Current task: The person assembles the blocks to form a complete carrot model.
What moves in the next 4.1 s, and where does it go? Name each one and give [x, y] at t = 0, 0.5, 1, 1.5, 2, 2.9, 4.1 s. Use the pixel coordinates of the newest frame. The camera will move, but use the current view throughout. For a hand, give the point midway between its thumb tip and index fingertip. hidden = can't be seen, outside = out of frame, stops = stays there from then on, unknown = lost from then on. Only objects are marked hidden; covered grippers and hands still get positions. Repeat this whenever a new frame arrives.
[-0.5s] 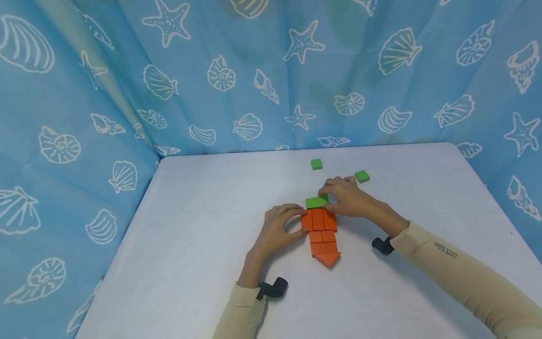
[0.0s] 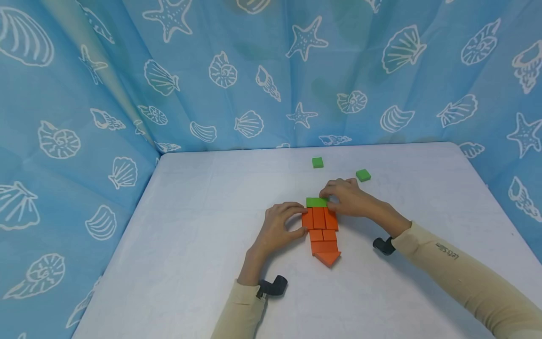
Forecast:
small green square block: [318, 163] [318, 163] [318, 163] [317, 164] [308, 175] [302, 192] [303, 196]
right hand: [327, 200] [328, 176] [323, 161] [321, 165] [313, 176] [306, 192] [342, 173]

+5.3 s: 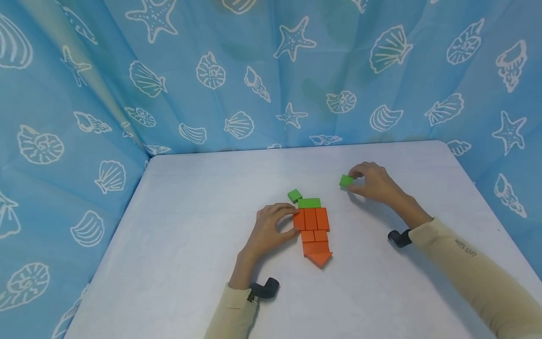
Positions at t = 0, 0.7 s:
small green square block: [346, 182] [328, 188]
right hand: [351, 181] [334, 188]

